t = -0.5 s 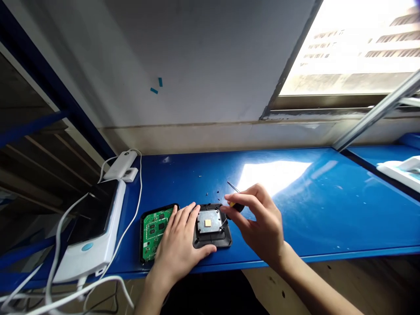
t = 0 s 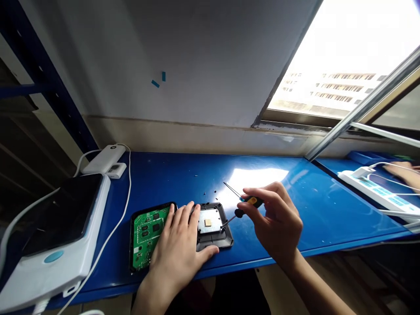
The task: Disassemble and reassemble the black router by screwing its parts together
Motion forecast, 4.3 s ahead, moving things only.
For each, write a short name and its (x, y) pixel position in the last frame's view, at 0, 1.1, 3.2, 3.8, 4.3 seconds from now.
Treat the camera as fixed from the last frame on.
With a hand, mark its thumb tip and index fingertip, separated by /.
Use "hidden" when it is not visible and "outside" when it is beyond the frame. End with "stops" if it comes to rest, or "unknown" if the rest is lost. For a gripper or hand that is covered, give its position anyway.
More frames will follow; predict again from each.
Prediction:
black and yellow screwdriver: (245, 207) (241, 204) (248, 175) (237, 185) (235, 192)
right hand: (243, 199)/(246, 186) (242, 205)/(239, 189) (248, 174)/(256, 163) (236, 187)/(244, 171) (231, 201)/(245, 179)

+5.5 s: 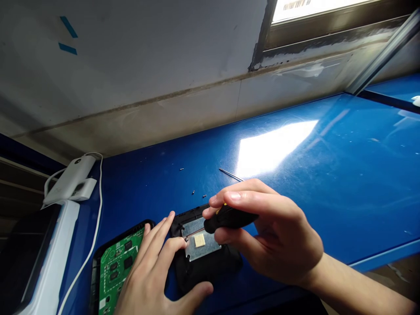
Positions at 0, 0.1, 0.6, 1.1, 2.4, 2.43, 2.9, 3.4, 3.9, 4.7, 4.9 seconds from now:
black and yellow screwdriver: (220, 220) (221, 221) (222, 221) (223, 218) (187, 221) (189, 219) (195, 227) (195, 234) (200, 230) (199, 218) (198, 218)
left hand: (196, 271)/(185, 242) (198, 270)/(186, 245) (196, 269)/(187, 248) (196, 269)/(185, 249) (197, 268)/(184, 250) (197, 269)/(183, 251) (197, 268)/(187, 235) (198, 269)/(187, 244) (196, 271)/(187, 241) (197, 270)/(188, 247) (197, 270)/(186, 248)
right hand: (218, 232)/(222, 202) (218, 231)/(223, 201) (217, 231)/(217, 204) (217, 228)/(218, 200) (180, 228)/(159, 204) (182, 225)/(162, 202) (185, 232)/(168, 213) (183, 237)/(169, 219) (186, 235)/(171, 218) (188, 222)/(174, 205) (188, 221)/(173, 204)

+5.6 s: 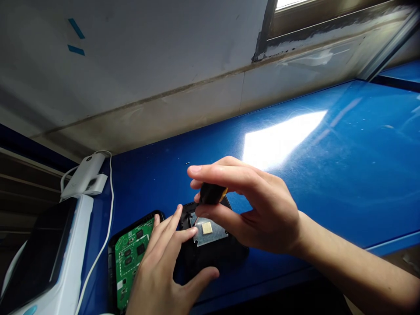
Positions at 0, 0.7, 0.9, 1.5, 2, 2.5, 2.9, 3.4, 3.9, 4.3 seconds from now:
black and yellow screwdriver: (210, 195) (208, 201) (208, 200) (208, 201) (207, 202) (209, 194) (209, 193) (208, 188) (199, 201) (150, 236)
black router cover with metal plate: (209, 235) (210, 236) (210, 236) (210, 236) (210, 236) (211, 234) (211, 233) (211, 233) (211, 232) (209, 244)
left hand: (207, 259)/(195, 236) (201, 257)/(191, 234) (201, 257)/(190, 232) (201, 256)/(188, 234) (202, 256)/(194, 232) (203, 255)/(194, 236) (206, 256)/(194, 236) (204, 255)/(195, 236) (204, 256)/(194, 233) (204, 252)/(186, 216)
right hand: (201, 201)/(187, 181) (200, 205)/(185, 185) (199, 206)/(184, 182) (198, 206)/(182, 182) (200, 206)/(183, 189) (202, 199)/(190, 174) (201, 199)/(188, 172) (203, 197)/(188, 171) (195, 211)/(169, 182) (166, 238)/(96, 245)

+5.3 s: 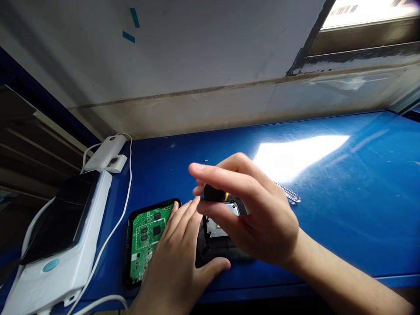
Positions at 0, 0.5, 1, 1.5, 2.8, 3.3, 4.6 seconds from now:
black and yellow screwdriver: (214, 194) (214, 204) (220, 199) (211, 204) (216, 218) (219, 214) (209, 198)
right hand: (202, 202)/(186, 177) (195, 215)/(187, 185) (199, 204)/(194, 182) (195, 221)/(186, 195) (220, 219)/(195, 211) (204, 215)/(195, 202) (219, 199)/(191, 185)

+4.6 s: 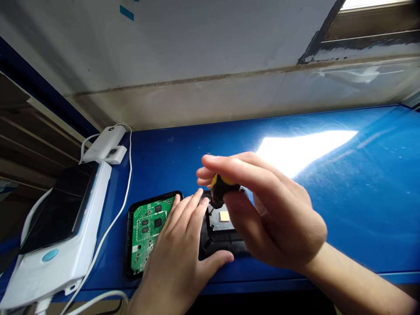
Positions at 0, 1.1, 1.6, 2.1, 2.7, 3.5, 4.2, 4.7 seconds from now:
black and yellow screwdriver: (220, 189) (228, 192) (229, 191) (221, 194) (211, 204) (299, 169) (263, 184) (263, 184)
green circuit board: (152, 231) (152, 231) (152, 231) (152, 231) (152, 231) (152, 231) (152, 231) (163, 238)
black router shell tray: (151, 233) (151, 233) (151, 233) (151, 233) (151, 233) (151, 233) (151, 233) (162, 242)
left hand: (221, 240)/(210, 199) (222, 242)/(208, 199) (221, 240)/(211, 207) (220, 238)/(210, 201) (225, 243)/(210, 209) (222, 242)/(204, 197) (217, 237)/(207, 201) (156, 223)/(151, 206)
right hand: (229, 191)/(200, 173) (214, 197)/(204, 180) (205, 197)/(203, 181) (197, 192)/(200, 178) (195, 201)/(192, 184) (280, 137)/(279, 122) (250, 175)/(255, 172) (257, 180)/(253, 170)

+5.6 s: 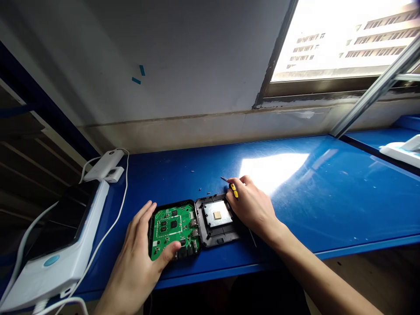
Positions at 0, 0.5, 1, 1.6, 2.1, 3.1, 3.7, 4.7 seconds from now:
green circuit board: (175, 230) (182, 230) (181, 231) (182, 231) (183, 230) (180, 225) (186, 217) (200, 225)
black router shell tray: (174, 232) (182, 232) (182, 233) (183, 233) (184, 233) (181, 239) (177, 233) (177, 233)
left hand: (174, 235)/(153, 204) (185, 248)/(166, 205) (180, 260)/(167, 202) (178, 257)/(168, 203) (178, 260)/(170, 201) (177, 260)/(158, 193) (172, 241)/(154, 190) (182, 241)/(170, 199)
right hand: (231, 188)/(229, 183) (210, 226)/(198, 211) (208, 240)/(201, 227) (207, 252)/(203, 230) (214, 245)/(204, 221) (205, 222)/(185, 192) (217, 219)/(201, 184) (226, 241)/(215, 189)

